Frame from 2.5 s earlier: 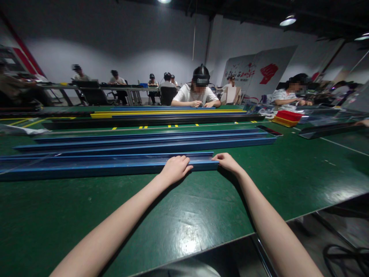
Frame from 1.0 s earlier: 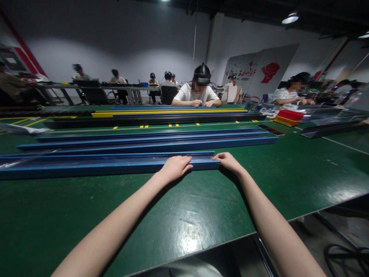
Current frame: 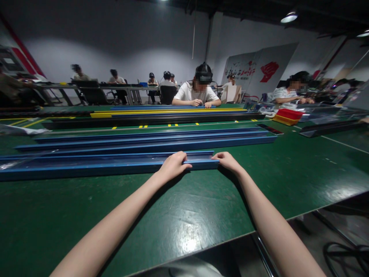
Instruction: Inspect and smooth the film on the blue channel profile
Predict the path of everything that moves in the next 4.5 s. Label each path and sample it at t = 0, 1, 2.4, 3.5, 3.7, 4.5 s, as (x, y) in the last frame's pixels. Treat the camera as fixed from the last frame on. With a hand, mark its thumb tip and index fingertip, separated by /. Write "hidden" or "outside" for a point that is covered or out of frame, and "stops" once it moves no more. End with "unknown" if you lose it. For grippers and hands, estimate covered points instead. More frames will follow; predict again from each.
right hand: (212, 159)/(212, 161) (211, 157)/(214, 162) (212, 158)/(213, 162) (213, 156)/(215, 162) (216, 152)/(216, 158) (198, 165)/(200, 162)

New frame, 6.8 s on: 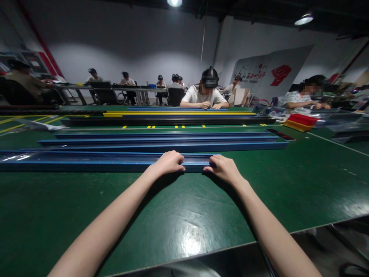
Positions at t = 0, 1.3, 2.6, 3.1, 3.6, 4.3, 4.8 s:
blue channel profile with clear film: (118, 161) (119, 162) (128, 161) (133, 161) stops
left hand: (185, 169)/(180, 167) (186, 169)/(182, 167) (186, 169)/(186, 164) stops
right hand: (205, 168)/(211, 166) (201, 166)/(205, 165) (205, 166)/(210, 165) (211, 165)/(214, 165) (207, 169)/(205, 164) (207, 168)/(204, 161) (207, 168)/(203, 160)

